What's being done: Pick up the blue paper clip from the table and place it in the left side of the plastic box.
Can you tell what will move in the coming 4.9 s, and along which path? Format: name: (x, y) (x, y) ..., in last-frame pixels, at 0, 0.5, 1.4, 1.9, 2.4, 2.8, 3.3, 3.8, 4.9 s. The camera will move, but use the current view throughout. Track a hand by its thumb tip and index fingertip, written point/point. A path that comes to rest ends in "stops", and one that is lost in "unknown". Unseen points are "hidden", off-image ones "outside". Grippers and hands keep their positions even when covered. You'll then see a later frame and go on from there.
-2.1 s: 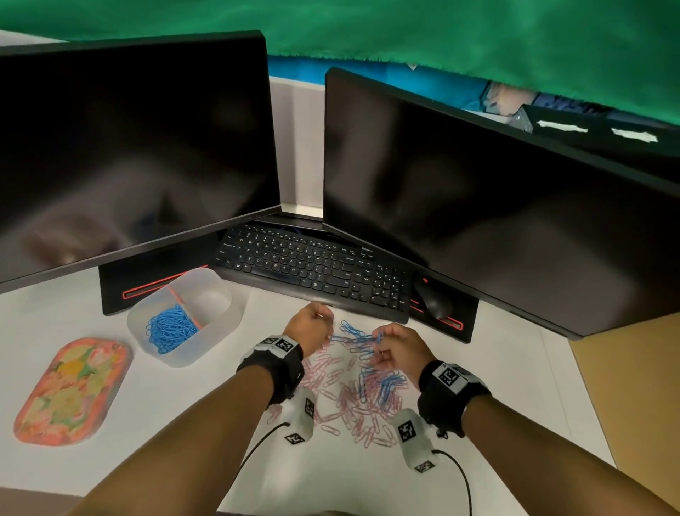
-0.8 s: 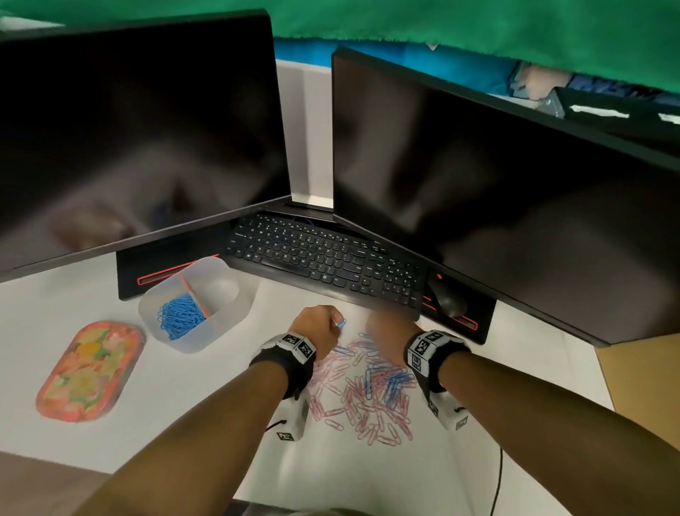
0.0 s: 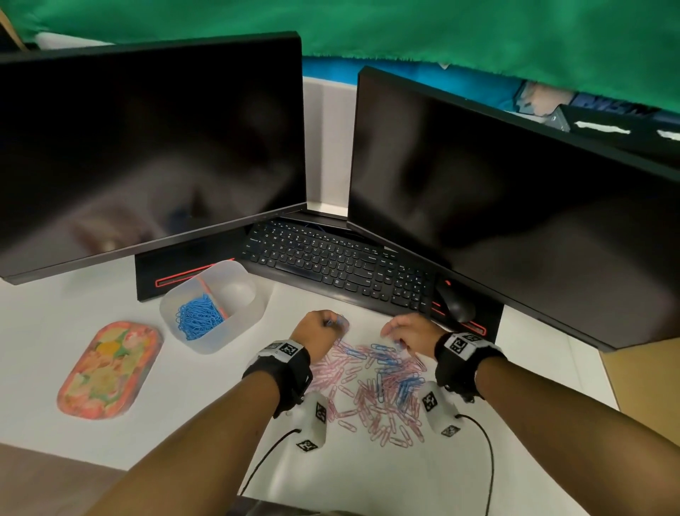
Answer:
bunch of blue paper clips: (338, 325) (330, 335) (300, 335) (193, 311) hidden hidden hidden hidden hidden
left hand: (338, 327)/(348, 330) (329, 327)/(338, 326) (298, 324)/(308, 319) (184, 306)/(187, 303) (217, 300)/(224, 293) (325, 364)/(335, 368) (384, 382)/(367, 373) (356, 373)/(354, 369) (352, 356)/(355, 354)
right hand: (393, 334)/(384, 339) (373, 335)/(379, 338) (348, 311)/(350, 321) (209, 289)/(204, 298) (264, 296)/(257, 303) (411, 368)/(398, 370) (398, 389)/(412, 394) (405, 392)/(410, 390) (404, 363)/(398, 359)

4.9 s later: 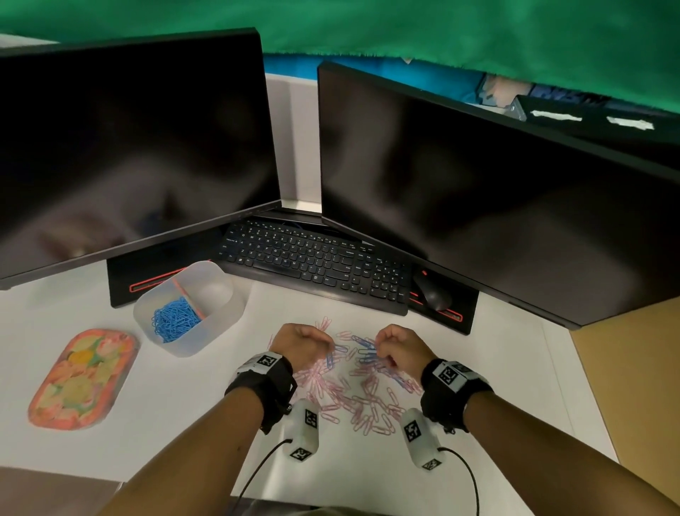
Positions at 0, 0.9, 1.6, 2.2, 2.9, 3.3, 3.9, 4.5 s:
bunch of blue paper clips: (330, 356) hidden hidden (300, 344) (181, 337) (159, 322) hidden hidden
bunch of blue paper clips: (368, 345) (367, 349) (363, 349) (313, 337) (244, 320) (172, 313) hidden hidden
left hand: (331, 349)/(335, 347) (328, 344)/(339, 343) (319, 342)/(333, 333) (301, 337)/(312, 336) (185, 314)/(193, 311) (139, 307)/(150, 298) (263, 316)/(275, 312) (365, 357)/(365, 351)
right hand: (383, 353)/(377, 349) (378, 349)/(372, 348) (367, 343)/(364, 345) (363, 355)/(362, 355) (225, 315)/(217, 316) (174, 302)/(169, 303) (340, 309)/(332, 313) (394, 368)/(395, 365)

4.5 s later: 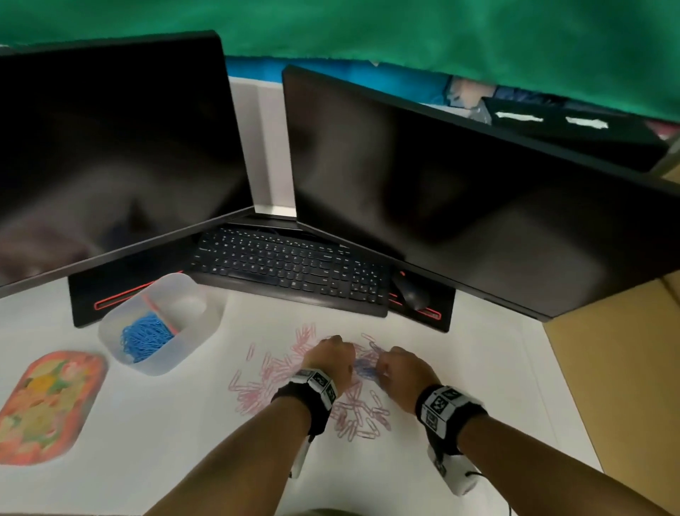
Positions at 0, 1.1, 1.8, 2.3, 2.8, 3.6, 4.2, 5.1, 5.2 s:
bunch of blue paper clips: (365, 369) (365, 369) (365, 369) (364, 375) (374, 355) (329, 351) (303, 345) (262, 334) (250, 332)
left hand: (348, 361)/(347, 355) (325, 354)/(336, 358) (335, 348)/(341, 354) (350, 369)/(349, 367) (338, 353)/(353, 348) (338, 331)/(334, 348) (334, 340)/(327, 350) (253, 318)/(279, 317) (242, 316)/(268, 313)
right hand: (377, 371)/(377, 367) (387, 354)/(374, 346) (385, 358)/(383, 359) (372, 369)/(368, 368) (387, 350)/(374, 350) (381, 383)/(388, 380) (372, 355)/(373, 368) (258, 320)/(257, 331) (246, 313)/(240, 318)

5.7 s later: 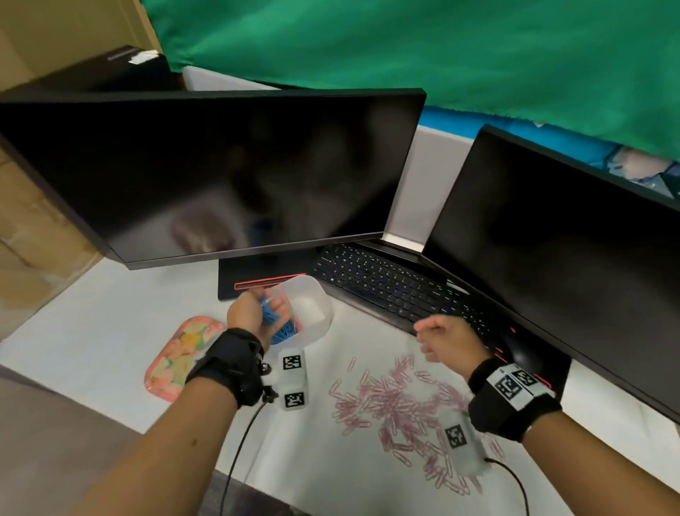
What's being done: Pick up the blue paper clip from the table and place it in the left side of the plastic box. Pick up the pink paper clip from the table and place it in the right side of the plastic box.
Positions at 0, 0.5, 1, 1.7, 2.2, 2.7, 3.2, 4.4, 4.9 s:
bunch of pink paper clips: hidden hidden hidden hidden hidden hidden (406, 416) (397, 396) (354, 336)
bunch of pink paper clips: hidden hidden hidden hidden hidden hidden (430, 426) (444, 411) (437, 403)
left hand: (267, 295)/(276, 292) (338, 314)/(338, 299) (396, 412)/(401, 367) (368, 413)/(360, 363) (355, 419)/(353, 375) (359, 430)/(369, 377) (399, 435)/(394, 392) (391, 393)/(402, 394) (359, 340)/(365, 340)
right hand: (421, 333)/(413, 329) (461, 398)/(487, 382) (414, 407)/(426, 375) (399, 407)/(393, 373) (473, 421)/(493, 397) (496, 452)/(505, 412) (438, 449)/(442, 404) (443, 420)/(430, 414) (434, 413)/(423, 412)

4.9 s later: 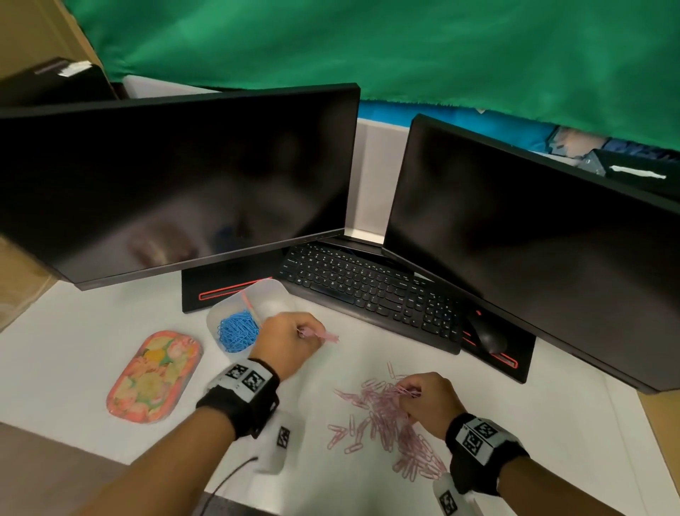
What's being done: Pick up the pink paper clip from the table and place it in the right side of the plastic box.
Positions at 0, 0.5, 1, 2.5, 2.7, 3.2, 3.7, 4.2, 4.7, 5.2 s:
bunch of pink paper clips: (318, 335) (277, 309) hidden (274, 312) stops
bunch of pink paper clips: (406, 392) (351, 343) (274, 305) hidden hidden hidden hidden hidden hidden hidden
bunch of pink paper clips: (385, 415) (385, 415) (385, 415) (382, 415) (378, 411) (378, 384) (351, 360) (334, 368) (328, 374) (328, 383)
left hand: (321, 338)/(327, 338) (283, 314)/(286, 298) (233, 315)/(239, 313) (366, 411)/(370, 401) (376, 409)/(374, 405) (360, 376)/(371, 371) (345, 341)/(365, 347) (338, 350)/(353, 355) (331, 354)/(346, 364) (326, 358)/(343, 373)
right hand: (404, 402)/(392, 402) (351, 352)/(341, 354) (275, 300)/(276, 291) (382, 441)/(389, 399) (371, 421)/(376, 407) (391, 390)/(382, 386) (350, 373)/(337, 347) (415, 503)/(418, 503) (380, 446)/(384, 379) (367, 390)/(366, 389)

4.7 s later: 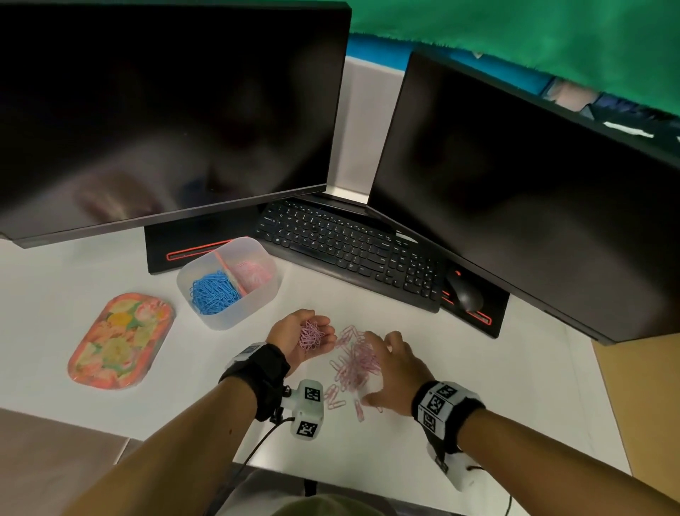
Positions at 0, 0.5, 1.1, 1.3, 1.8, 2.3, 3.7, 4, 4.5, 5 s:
bunch of pink paper clips: (310, 334) (309, 343) (322, 338) (314, 331) (246, 267) (253, 272) stops
bunch of pink paper clips: hidden hidden hidden hidden (348, 361) (348, 361) (355, 384) (353, 375) (355, 357) (349, 334)
left hand: (314, 314)/(329, 324) (308, 318)/(326, 332) (322, 315)/(337, 326) (316, 315)/(333, 315) (242, 251)/(250, 245) (299, 261)/(309, 257) (335, 402)/(344, 343) (347, 374)/(343, 366) (345, 349)/(356, 354) (339, 308)/(353, 326)
right hand: (362, 400)/(366, 337) (350, 349)/(348, 348) (332, 332)/(329, 330) (322, 328)/(312, 324) (348, 285)/(346, 288) (367, 333)/(362, 304) (373, 398)/(375, 364) (348, 389)/(351, 362) (349, 358)/(355, 359) (346, 336)/(339, 327)

